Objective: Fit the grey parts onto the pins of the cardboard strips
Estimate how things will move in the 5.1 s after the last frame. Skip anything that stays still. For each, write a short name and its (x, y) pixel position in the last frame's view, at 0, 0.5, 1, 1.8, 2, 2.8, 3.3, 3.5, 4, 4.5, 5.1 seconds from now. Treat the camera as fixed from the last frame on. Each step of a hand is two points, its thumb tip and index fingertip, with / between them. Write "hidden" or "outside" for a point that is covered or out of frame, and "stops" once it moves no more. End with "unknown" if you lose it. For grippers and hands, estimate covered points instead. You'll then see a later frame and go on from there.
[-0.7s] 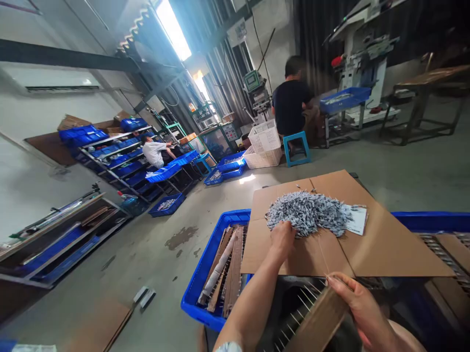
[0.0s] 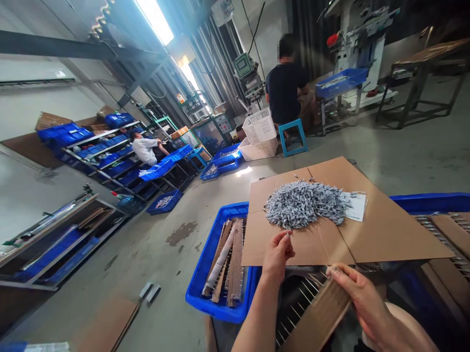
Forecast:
cardboard strip with pins: (317, 318) (316, 320) (320, 320) (321, 323) (321, 323) (321, 325) (310, 318) (310, 324) (312, 327) (317, 324) (316, 325)
small grey part: (289, 233) (317, 265) (324, 269) (325, 269) (325, 269) (329, 271) (323, 269) (320, 263) (321, 264) (327, 266) (325, 268)
small grey part: hidden hidden hidden hidden hidden hidden hidden hidden hidden (310, 267) (322, 273)
left hand: (290, 234)/(291, 233) (314, 255)/(308, 260) (322, 259)/(316, 266) (322, 259)/(316, 265) (321, 259)/(315, 265) (332, 266)/(322, 273) (321, 258)/(315, 267) (304, 238)/(302, 249) (302, 225)/(305, 223) (308, 255)/(305, 256) (320, 269)/(317, 275)
right hand: (330, 271)/(331, 277) (327, 273)/(330, 281) (329, 274)/(332, 283) (330, 275)/(333, 284) (330, 275)/(333, 284) (331, 274)/(334, 283) (327, 279)/(319, 276) (330, 279)/(322, 279) (332, 284)/(323, 280) (334, 283)/(330, 285) (331, 286)/(329, 290)

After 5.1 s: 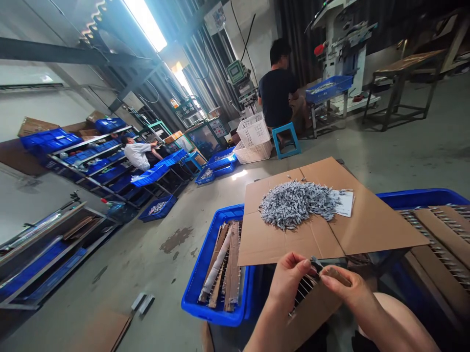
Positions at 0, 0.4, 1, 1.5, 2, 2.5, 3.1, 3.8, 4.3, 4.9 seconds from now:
cardboard strip with pins: (308, 315) (309, 313) (313, 310) (317, 299) (324, 302) (334, 299) (326, 304) (323, 303) (327, 300) (323, 308)
small grey part: (316, 261) (317, 260) (317, 261) (319, 250) (321, 245) (328, 247) (324, 246) (328, 245) (331, 243) (333, 247)
small grey part: (312, 265) (313, 264) (315, 266) (314, 254) (316, 250) (317, 251) (319, 252) (323, 251) stops
left hand: (310, 261)/(308, 267) (312, 262)/(310, 268) (317, 265)/(312, 269) (322, 289)/(312, 284) (318, 273)/(313, 271) (330, 252)/(323, 258) (323, 292)/(314, 292) (296, 224)/(294, 226) (291, 231)/(294, 231) (295, 245)/(293, 240)
right hand: (321, 277)/(320, 282) (323, 275)/(322, 282) (322, 275)/(323, 282) (330, 261)/(326, 260) (329, 267)/(322, 269) (338, 262)/(328, 262) (333, 264)/(327, 264) (331, 269)/(326, 267) (335, 268)/(329, 266) (334, 270)/(330, 269)

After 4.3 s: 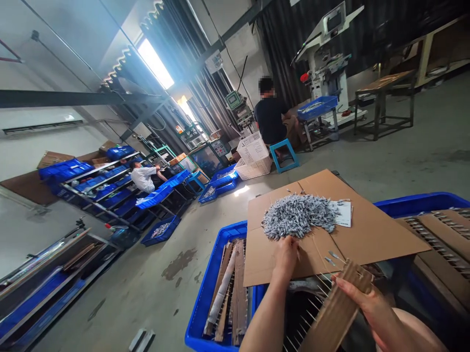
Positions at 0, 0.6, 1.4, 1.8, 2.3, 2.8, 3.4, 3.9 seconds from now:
cardboard strip with pins: (334, 315) (331, 324) (336, 321) (334, 323) (330, 321) (336, 322) (340, 321) (342, 320)
small grey part: (333, 254) (334, 258) (333, 259) (333, 259) (330, 255) (342, 250) (342, 250) hidden
small grey part: hidden (295, 260) (318, 271) (319, 272) (324, 271) (330, 264) (330, 265) hidden
left hand: (295, 244)/(297, 245) (298, 258)/(296, 253) (313, 266)/(310, 271) (315, 267)/(311, 271) (322, 267)/(318, 272) (301, 244)/(304, 244) (313, 260)/(311, 267) (320, 259)/(318, 267)
right hand: (338, 279)/(333, 278) (337, 281)/(335, 281) (338, 282)/(336, 282) (337, 283)/(335, 283) (333, 280)/(330, 279) (343, 278)/(338, 277) (342, 278)/(343, 277) (342, 278)/(342, 277)

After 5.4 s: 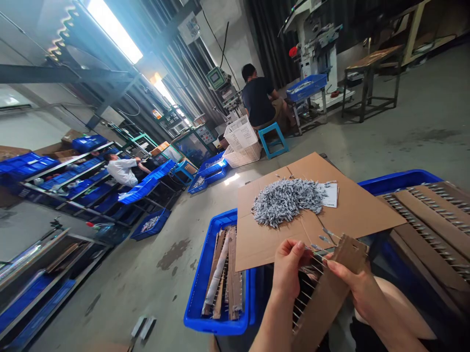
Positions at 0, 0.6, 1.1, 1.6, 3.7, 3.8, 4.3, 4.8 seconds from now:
small grey part: hidden hidden hidden hidden hidden hidden (289, 251) (303, 256)
left hand: (304, 243)/(302, 250) (306, 243)/(303, 251) (310, 246)/(307, 254) (316, 243)/(310, 249) (278, 226)/(276, 225) (277, 227)/(276, 225) (285, 245)/(286, 246) (299, 253)/(297, 259)
right hand: (328, 258)/(328, 257) (328, 259)/(329, 257) (327, 258)/(326, 259) (330, 255)/(323, 254) (318, 267)/(312, 267) (318, 266)/(313, 266) (322, 271)/(318, 268) (321, 268)/(321, 267)

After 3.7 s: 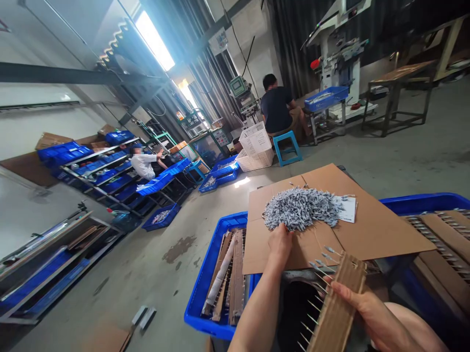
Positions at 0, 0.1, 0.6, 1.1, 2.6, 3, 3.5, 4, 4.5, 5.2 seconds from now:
cardboard strip with pins: (336, 314) (333, 316) (336, 323) (339, 324) (339, 308) (339, 315) (340, 319) (340, 318) (332, 315) (338, 308)
small grey part: hidden hidden (303, 259) (319, 266) hidden hidden hidden hidden hidden hidden
small grey part: hidden hidden hidden hidden hidden hidden (317, 269) (325, 276) (320, 270) hidden
left hand: (290, 234)/(288, 233) (289, 235)/(288, 232) (300, 253)/(299, 255) (315, 262)/(311, 270) (285, 231)/(284, 238) (282, 241)/(284, 238) (314, 269)/(309, 273) (322, 270)/(317, 277) (319, 266)/(313, 273) (286, 235)/(286, 234)
right hand: (333, 280)/(327, 280) (334, 280)/(328, 279) (337, 285)/(333, 282) (337, 282)/(336, 281) (336, 281)/(330, 282) (337, 287)/(333, 285) (336, 285)/(336, 284) (335, 284)/(335, 283) (331, 283)/(326, 284) (333, 287)/(328, 287)

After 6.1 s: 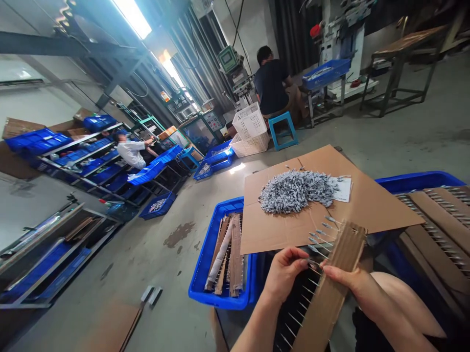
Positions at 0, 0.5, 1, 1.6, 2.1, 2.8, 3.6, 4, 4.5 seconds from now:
cardboard strip with pins: (329, 295) (329, 293) (327, 296) (323, 293) (320, 285) (326, 279) (324, 289) stops
left hand: (310, 261)/(307, 258) (312, 261)/(309, 258) (314, 257)/(309, 256) (316, 291)/(312, 283) (308, 277)/(302, 276) (286, 218)/(286, 217) (300, 250)/(297, 256) stops

